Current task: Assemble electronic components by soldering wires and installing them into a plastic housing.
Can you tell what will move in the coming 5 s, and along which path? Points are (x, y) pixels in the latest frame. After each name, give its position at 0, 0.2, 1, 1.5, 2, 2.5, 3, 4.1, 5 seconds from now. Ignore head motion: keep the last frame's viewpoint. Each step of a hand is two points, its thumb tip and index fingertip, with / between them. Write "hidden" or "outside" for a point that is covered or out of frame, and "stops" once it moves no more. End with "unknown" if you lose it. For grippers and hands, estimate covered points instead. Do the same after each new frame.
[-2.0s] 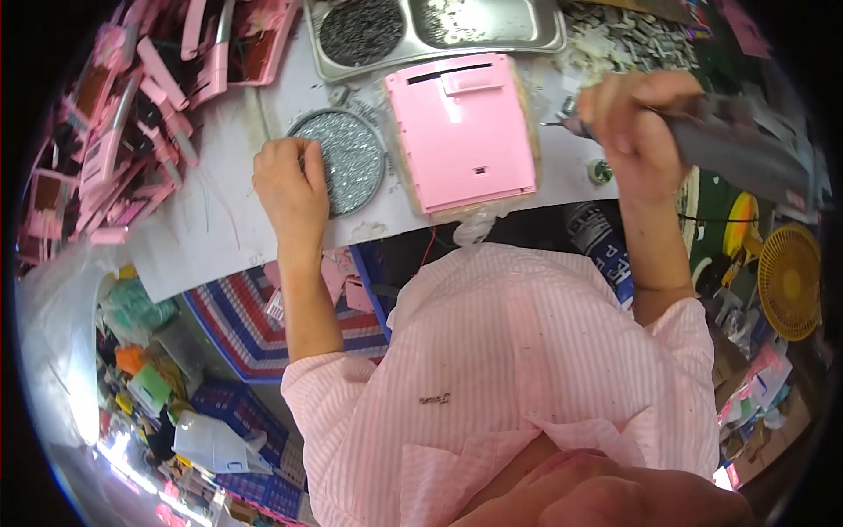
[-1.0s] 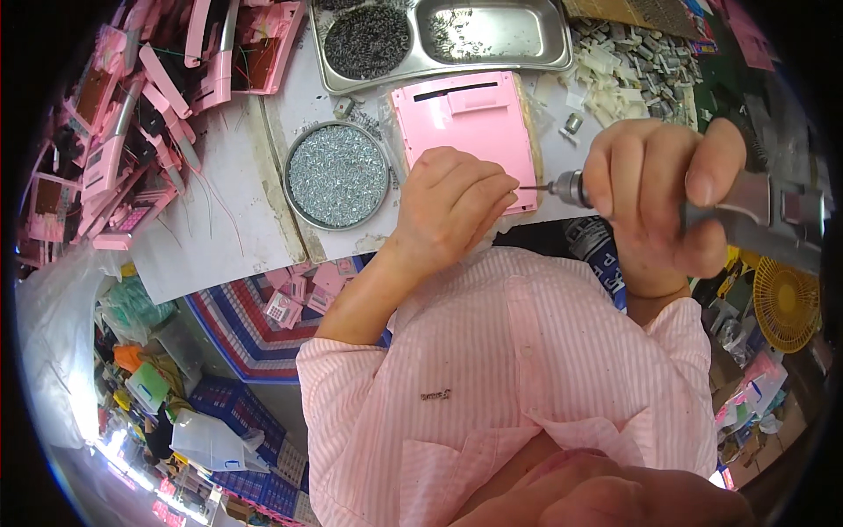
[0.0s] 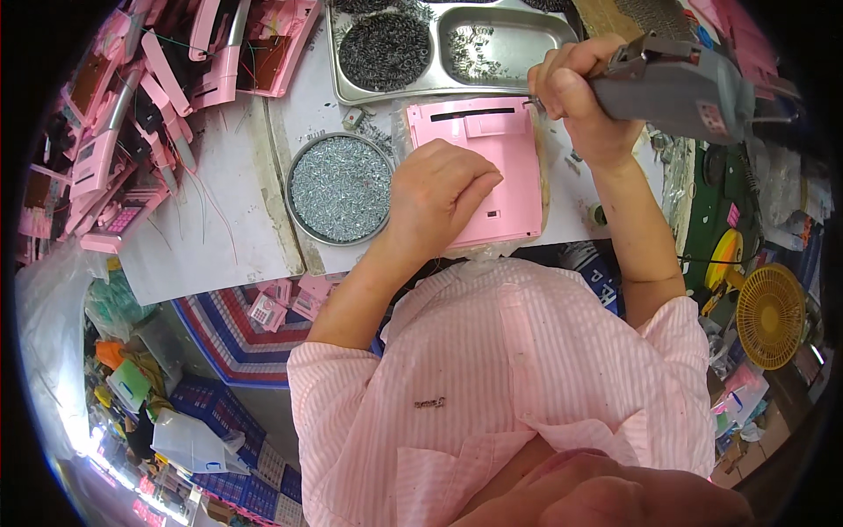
grey electric screwdriver: (659, 90) (671, 77) (572, 33) (532, 24) (546, 109) (521, 137) (592, 222) (542, 322) (713, 192)
closed pink plastic housing: (478, 169) (478, 169) (478, 169) (478, 169) (478, 169) (478, 169) (478, 169) (478, 169) (298, 305)
left hand: (491, 179)/(487, 173) (493, 182)/(491, 172) (380, 171)/(368, 187) (406, 162)/(401, 157) (418, 169)/(406, 156) (377, 183)/(373, 178) (412, 206)/(409, 200) (394, 178)/(389, 152) (305, 319)/(307, 308)
right hand: (563, 76)/(567, 67) (584, 72)/(589, 59) (447, 60)/(437, 43) (405, 82)/(403, 62) (414, 168)/(407, 123) (386, 187)/(400, 166) (470, 282)/(437, 219) (430, 297)/(440, 288) (752, 252)/(745, 196)

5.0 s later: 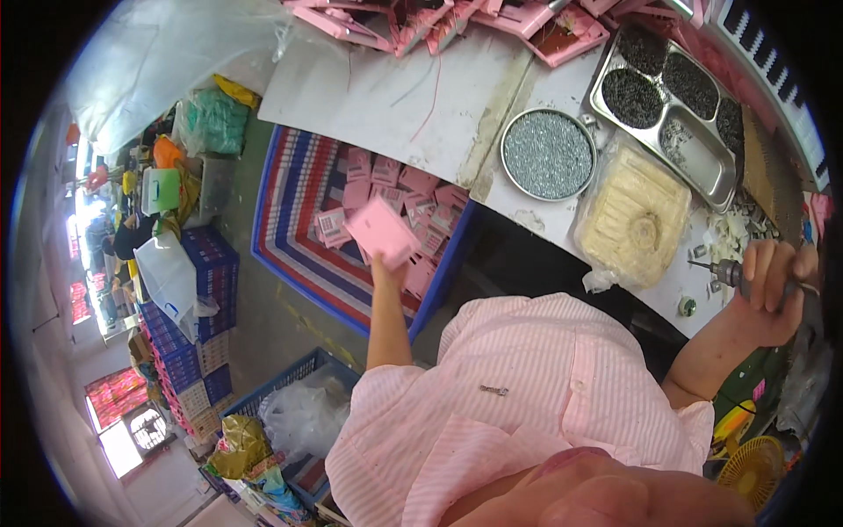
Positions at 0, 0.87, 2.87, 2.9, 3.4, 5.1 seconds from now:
grey electric screwdriver: (780, 281) (800, 150) stops
open pink housing with circuit board and wires: hidden outside (630, 208) stops
left hand: (382, 247)/(387, 241) outside (614, 279)/(632, 271) (613, 281)/(632, 272) (596, 253)/(597, 245) (577, 256)/(587, 247)
right hand: (795, 305)/(797, 271) (756, 260)/(787, 235) (621, 300)/(649, 252) (619, 301)/(647, 254) (613, 294)/(626, 262) unknown

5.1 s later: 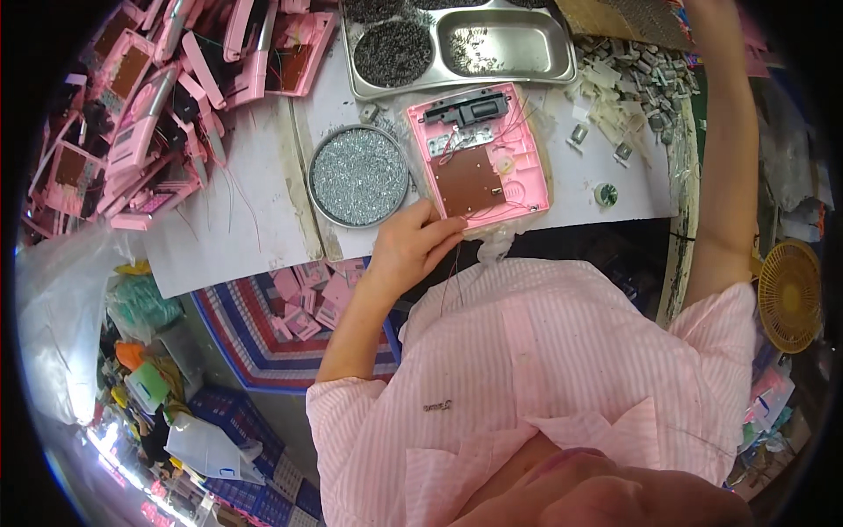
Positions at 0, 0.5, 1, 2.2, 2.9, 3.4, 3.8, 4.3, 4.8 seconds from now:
white plastic latch: hidden hidden hidden (622, 97) (572, 185) (592, 179) (547, 161) (528, 159) (523, 160)
left hand: (461, 236)/(463, 221) (460, 234)/(466, 217) (456, 240)/(462, 225) (519, 35)/(512, 24) (530, 174)/(538, 178) (516, 170)/(505, 159) (503, 200)/(507, 190) stops

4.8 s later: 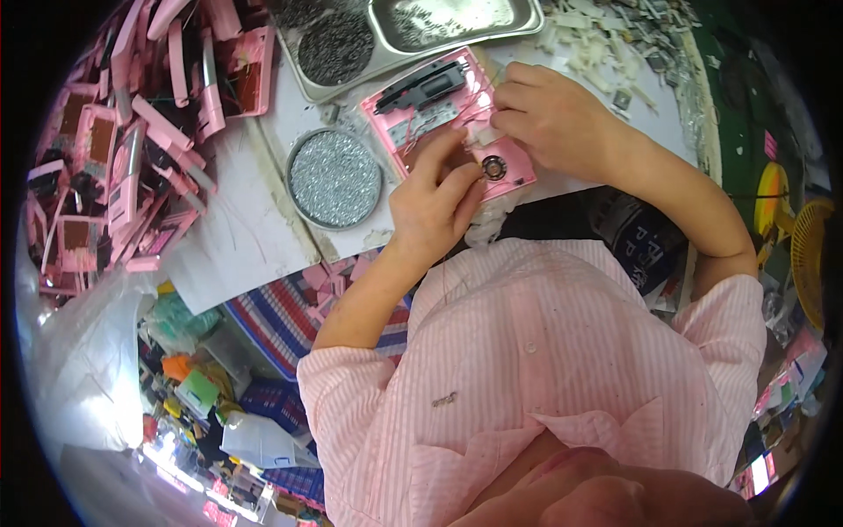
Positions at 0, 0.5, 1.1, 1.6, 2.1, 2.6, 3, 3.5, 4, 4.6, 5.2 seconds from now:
small silver motor with white plastic piece: hidden hidden (659, 39) (582, 137) (648, 134) (652, 135) (612, 152) (593, 154) (528, 180) (529, 206) (526, 183)
left hand: (480, 181)/(477, 169) (480, 185)/(482, 172) (472, 173)/(476, 159) (570, 154)/(583, 117) outside outside (558, 97)/(562, 79) (513, 205)/(507, 179) (515, 207)/(497, 172) (499, 218)/(497, 208) (466, 154)/(458, 134)
right hand: (519, 135)/(508, 125) (506, 142)/(495, 132) (658, 46)/(655, 27) (601, 130)/(573, 105) (664, 151)/(633, 104) (654, 154)/(644, 117) (618, 167)/(607, 141) (588, 182)/(576, 139) (529, 204)/(513, 155) (528, 222)/(513, 179) (545, 198)/(537, 180)

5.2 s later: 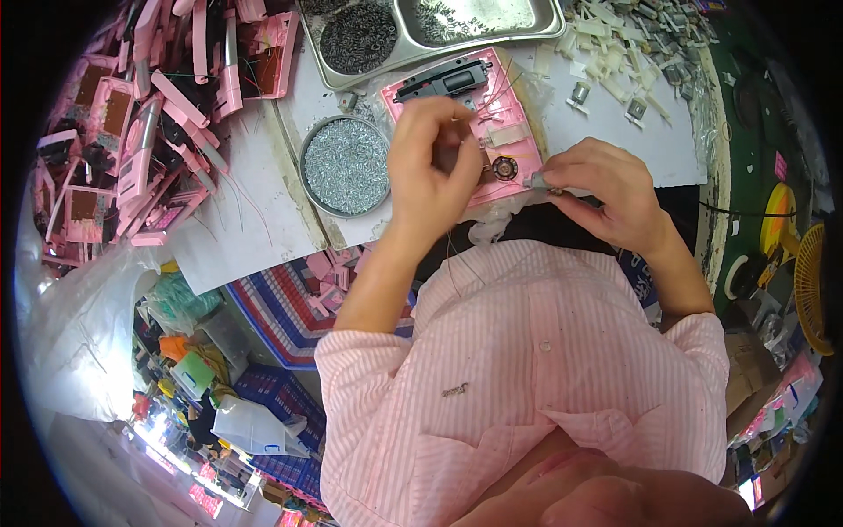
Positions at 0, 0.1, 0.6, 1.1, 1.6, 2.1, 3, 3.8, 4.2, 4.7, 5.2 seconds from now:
small silver motor with white plastic piece: (540, 180) (545, 174) (549, 171) (501, 99) (482, 111) (500, 99) stops
black soldering iron: hidden hidden hidden hidden hidden hidden hidden (626, 165) (608, 159) (599, 160) (625, 153)
left hand: (482, 148)/(476, 127) (490, 114)/(480, 101) (471, 124)/(465, 117) (444, 121)/(441, 114) (455, 114)/(444, 95) (468, 129)/(459, 91) (470, 124)/(471, 116) (497, 113)/(490, 107) stops
right hand: (557, 197)/(551, 178) (564, 190)/(557, 172) (570, 179)/(558, 161) (515, 104)/(508, 82) (474, 118)/(465, 100) (506, 130)/(509, 115) (781, 146)/(785, 151) (616, 167)/(623, 146) (588, 160)/(594, 141) (580, 166)/(586, 144) (608, 157)/(615, 135)

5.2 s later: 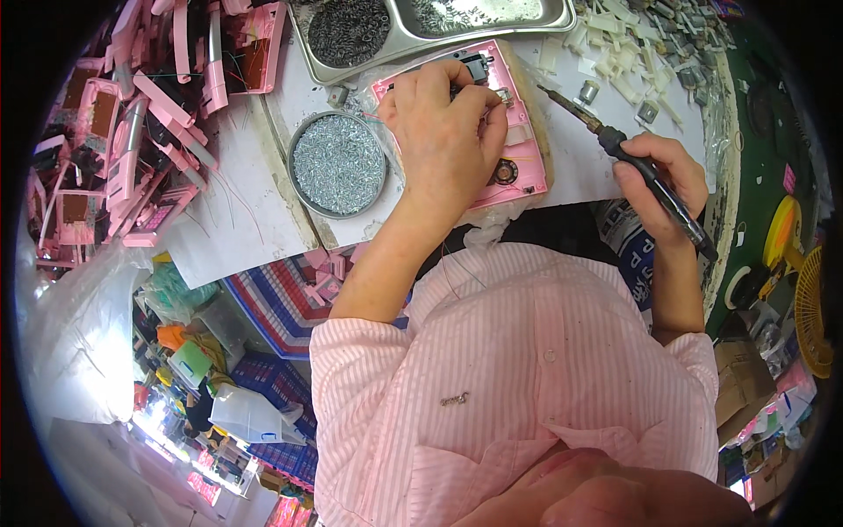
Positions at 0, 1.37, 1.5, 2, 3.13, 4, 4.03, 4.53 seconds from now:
black soldering iron: (635, 162) (604, 152) (603, 152) (634, 153) (626, 149) (510, 83) (508, 83) (510, 95)
left hand: (498, 110)/(493, 101) (503, 105)/(492, 96) (501, 106)/(490, 101) (502, 103)/(490, 94) (502, 117)/(474, 101) (465, 112)/(467, 108) (464, 112)/(467, 109) (460, 113)/(465, 115)
right hand: (616, 165)/(625, 142) (585, 157)/(590, 133) (585, 157)/(590, 133) (613, 154)/(621, 131) (607, 152)/(615, 129) (485, 101)/(457, 49) (483, 101)/(455, 49) (482, 113)/(459, 63)

